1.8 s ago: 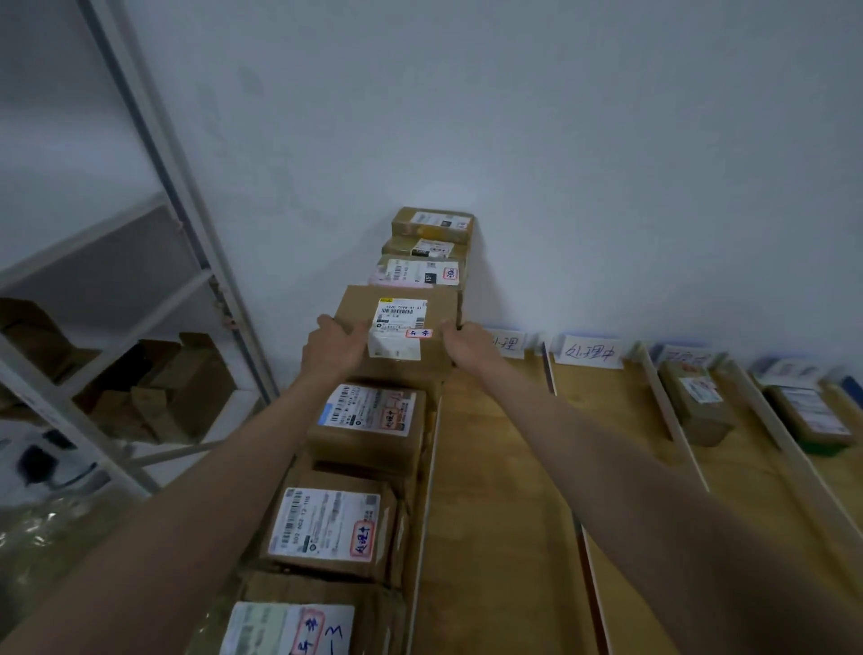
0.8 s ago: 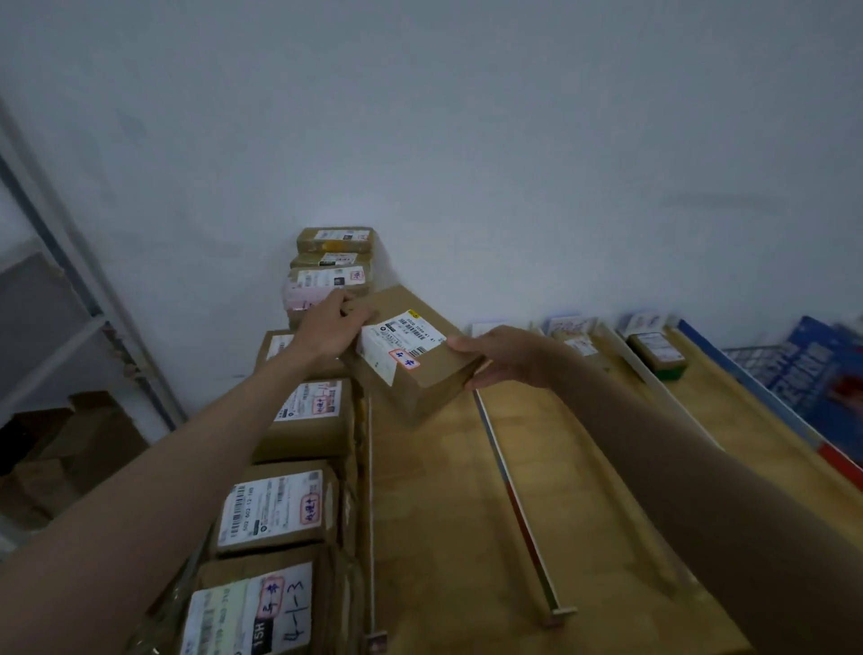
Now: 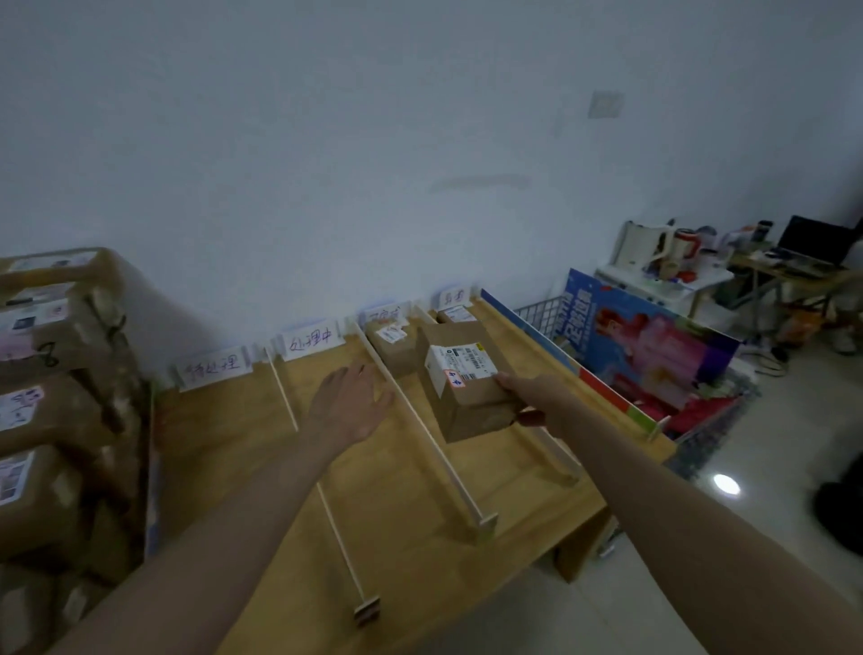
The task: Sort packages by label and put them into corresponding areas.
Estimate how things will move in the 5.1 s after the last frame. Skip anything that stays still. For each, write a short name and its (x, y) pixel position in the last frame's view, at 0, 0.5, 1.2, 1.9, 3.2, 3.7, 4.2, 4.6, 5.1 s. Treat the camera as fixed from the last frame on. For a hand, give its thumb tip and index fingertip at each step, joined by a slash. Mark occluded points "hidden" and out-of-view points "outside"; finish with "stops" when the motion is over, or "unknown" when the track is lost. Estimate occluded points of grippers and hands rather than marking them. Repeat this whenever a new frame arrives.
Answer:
cardboard box with yellow-cornered label: (467, 380) (548, 385) (545, 352) (505, 329) (491, 316) stops
left hand: (393, 385)/(374, 366) (511, 390)/(489, 372) (518, 341)/(500, 337) (502, 320)/(482, 319) (488, 302)/(470, 302) (458, 312)/(433, 308) (389, 403)/(355, 404) (273, 465)/(228, 471) (35, 534)/outside
right hand: (494, 373)/(514, 392) (594, 377)/(609, 388) (577, 331)/(587, 345) (534, 303)/(541, 315) (514, 291)/(515, 292) (498, 287)/(488, 277) (431, 349)/(419, 336) (330, 390)/(322, 377) (156, 438)/(161, 424)

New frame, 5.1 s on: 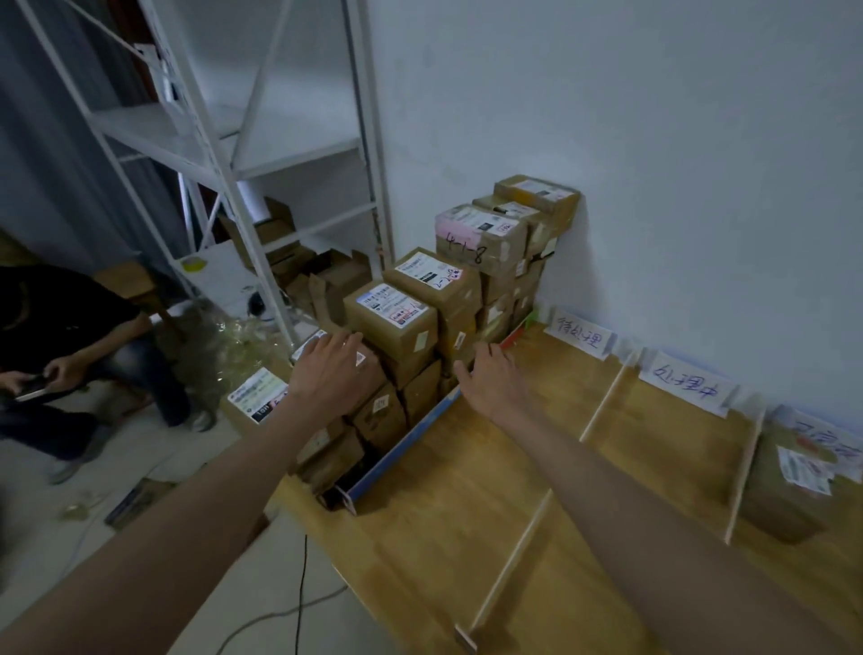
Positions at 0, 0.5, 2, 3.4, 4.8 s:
small cardboard box with blue-topped label: (392, 321) (390, 319) (427, 351) (650, 413) (631, 399)
left hand: (372, 355)/(358, 335) (352, 299)/(343, 286) (423, 304)/(426, 295) (586, 384)/(584, 368) (525, 389)/(525, 370)
right hand: (459, 358)/(475, 350) (414, 315)/(433, 341) (441, 357)/(445, 368) (649, 416)/(649, 435) (608, 426)/(636, 414)

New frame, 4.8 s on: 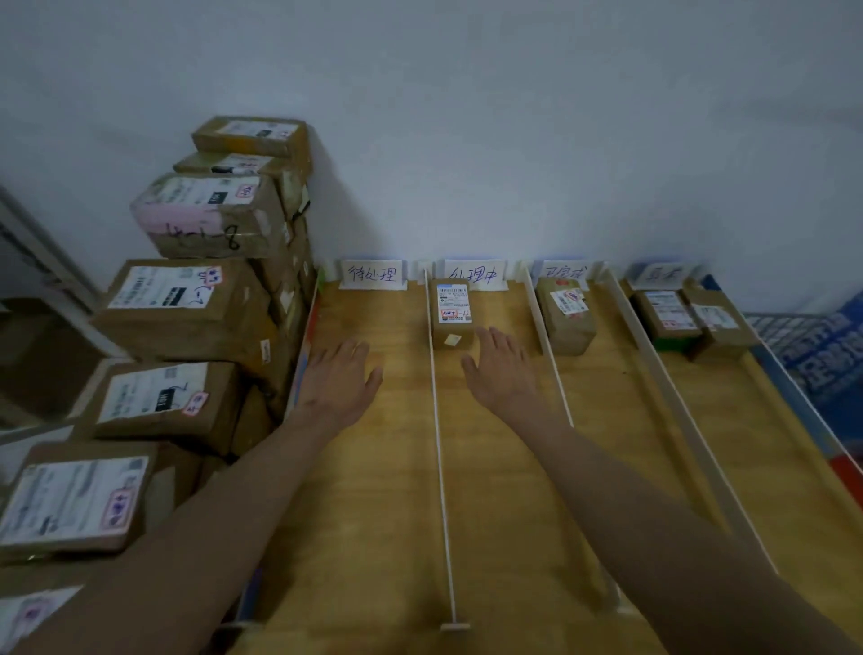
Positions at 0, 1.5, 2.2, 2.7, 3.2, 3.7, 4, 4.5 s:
cardboard box with large white label and red mark: (88, 502) (98, 490) (95, 485) (313, 528) (465, 478) (550, 435) (553, 411) (531, 333)
left hand: (378, 366)/(364, 345) (48, 495)/(41, 487) (23, 453)/(40, 419) (216, 487)/(226, 432) (368, 468)/(358, 420) (474, 437)/(449, 412) (482, 422)/(456, 403) (467, 350)/(447, 341)
right hand: (468, 354)/(481, 330) (129, 459)/(165, 438) (113, 485)/(152, 473) (348, 533)/(352, 570) (494, 492)/(497, 509) (580, 441)/(577, 455) (582, 411)/(580, 432) (551, 330)/(554, 352)

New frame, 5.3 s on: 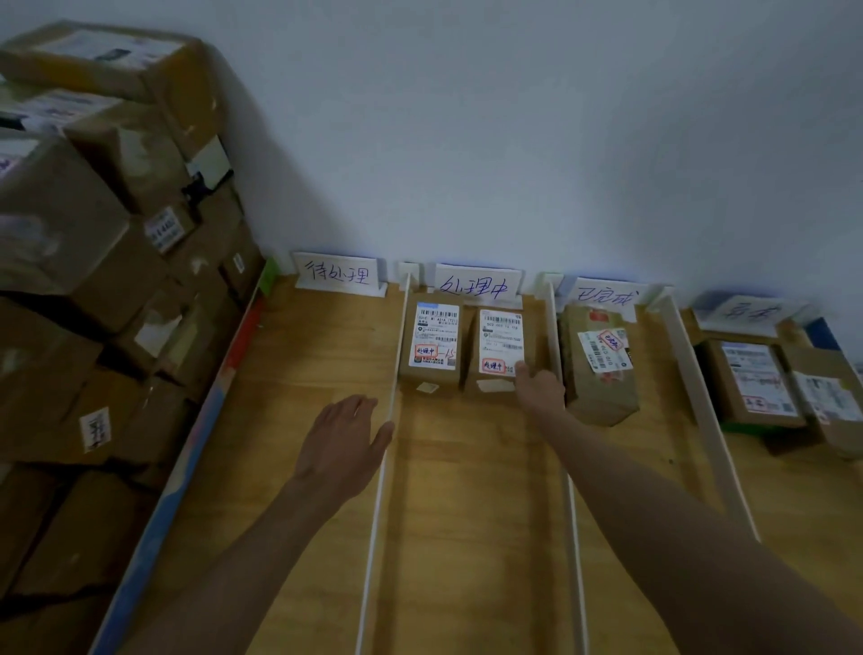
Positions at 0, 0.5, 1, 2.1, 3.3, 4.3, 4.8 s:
left hand: (387, 420)/(374, 394) (361, 513)/(344, 469) outside outside outside outside outside
right hand: (521, 362)/(523, 387) (525, 479)/(555, 443) outside outside outside outside outside

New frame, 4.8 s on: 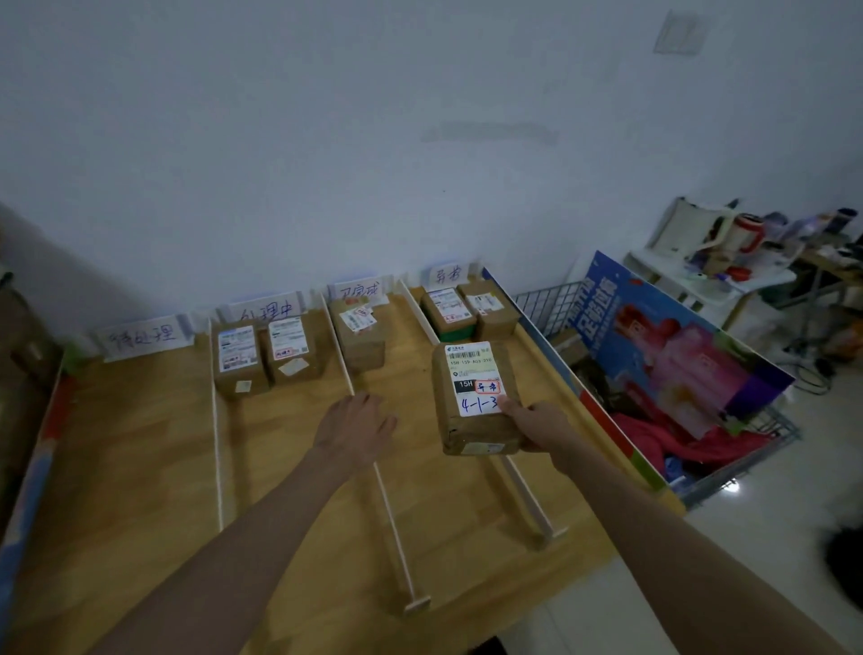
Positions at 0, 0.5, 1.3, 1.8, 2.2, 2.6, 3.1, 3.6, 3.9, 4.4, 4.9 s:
cardboard box marked 4-1-3: (477, 396) (518, 356) (478, 362) (475, 363) (479, 357) stops
left hand: (392, 410)/(380, 407) (458, 374)/(439, 371) (451, 380)/(432, 378) (446, 385)/(426, 383) (440, 381)/(420, 379) (353, 384)/(329, 380) (34, 600)/(1, 599) outside outside outside outside
right hand: (498, 397)/(510, 421) (532, 354)/(541, 371) (495, 362)/(503, 378) (490, 360)/(498, 376) (500, 346)/(511, 354) (438, 343)/(441, 333) (205, 466)/(218, 430) outside outside outside outside

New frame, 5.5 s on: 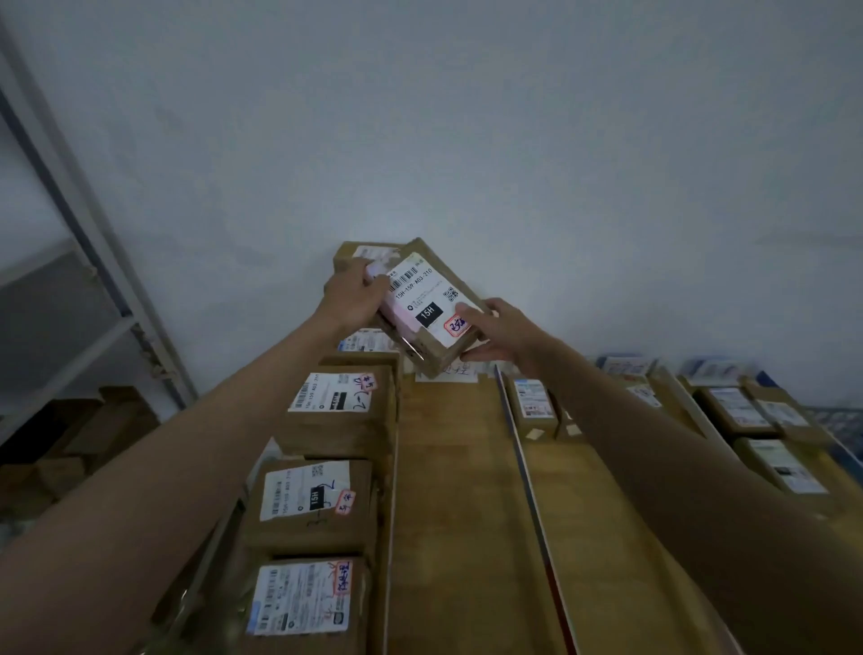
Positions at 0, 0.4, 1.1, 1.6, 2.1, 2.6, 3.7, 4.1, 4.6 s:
cardboard box with pink patch marked 4-1-8: (426, 305) (526, 401) (783, 511) (860, 510) (818, 459) (730, 418) (684, 407) (688, 413) (688, 413)
left hand: (383, 275)/(381, 265) (498, 360)/(485, 332) (660, 486)/(641, 451) (788, 511)/(747, 484) (772, 471)/(737, 453) (713, 432)/(690, 426) (676, 430)/(658, 407) (695, 425)/(675, 420) (701, 482)/(661, 458)
right hand: (455, 310)/(465, 317) (561, 409)/(566, 424) (827, 530)/(836, 556) outside outside/(849, 481) (756, 410)/(761, 429) (708, 421)/(714, 424) (754, 414)/(746, 403) (756, 459)/(739, 434)

